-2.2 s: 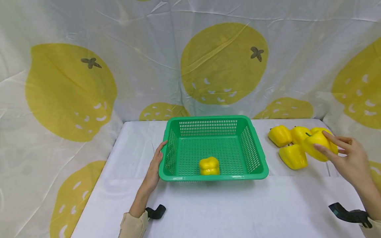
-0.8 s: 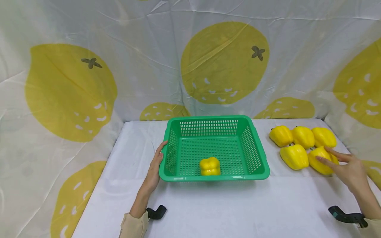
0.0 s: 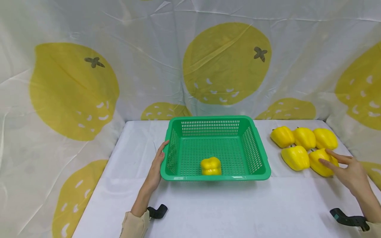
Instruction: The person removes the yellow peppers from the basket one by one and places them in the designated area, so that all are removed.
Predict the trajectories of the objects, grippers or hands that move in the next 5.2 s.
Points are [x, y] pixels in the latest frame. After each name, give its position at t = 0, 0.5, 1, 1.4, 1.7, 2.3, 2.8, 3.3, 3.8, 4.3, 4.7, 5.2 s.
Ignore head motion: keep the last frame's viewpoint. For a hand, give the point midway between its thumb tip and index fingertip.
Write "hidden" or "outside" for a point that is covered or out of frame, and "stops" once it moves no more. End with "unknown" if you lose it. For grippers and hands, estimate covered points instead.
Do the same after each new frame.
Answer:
right hand: [325, 154] [325, 152] [325, 152] [324, 153] [322, 148] [294, 124] [253, 116] [222, 125] [206, 140] [204, 151] [205, 159] [207, 166]

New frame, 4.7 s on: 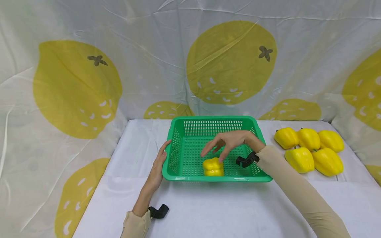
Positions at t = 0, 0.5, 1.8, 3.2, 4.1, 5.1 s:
yellow bell pepper: [213, 167] [213, 167] [218, 167] [213, 159] [214, 142] [208, 142]
right hand: [207, 160] [209, 166] [209, 167] [205, 154] [204, 138] [201, 136]

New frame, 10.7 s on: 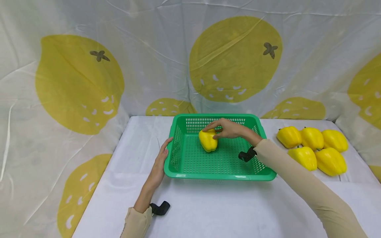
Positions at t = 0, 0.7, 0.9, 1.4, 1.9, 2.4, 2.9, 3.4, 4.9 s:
yellow bell pepper: [208, 140] [208, 140] [207, 140] [207, 140] [207, 140] [208, 134] [225, 128] [253, 126] [349, 145]
right hand: [204, 136] [200, 135] [198, 137] [198, 137] [199, 137] [202, 131] [220, 124] [251, 121] [350, 137]

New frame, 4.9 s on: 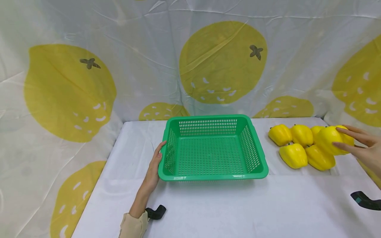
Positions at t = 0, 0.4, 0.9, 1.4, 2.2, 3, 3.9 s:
yellow bell pepper: [335, 140] [343, 143] [347, 150] [346, 155] [345, 159] stops
right hand: [336, 133] [346, 136] [351, 143] [347, 148] [346, 151] [347, 152] [353, 151]

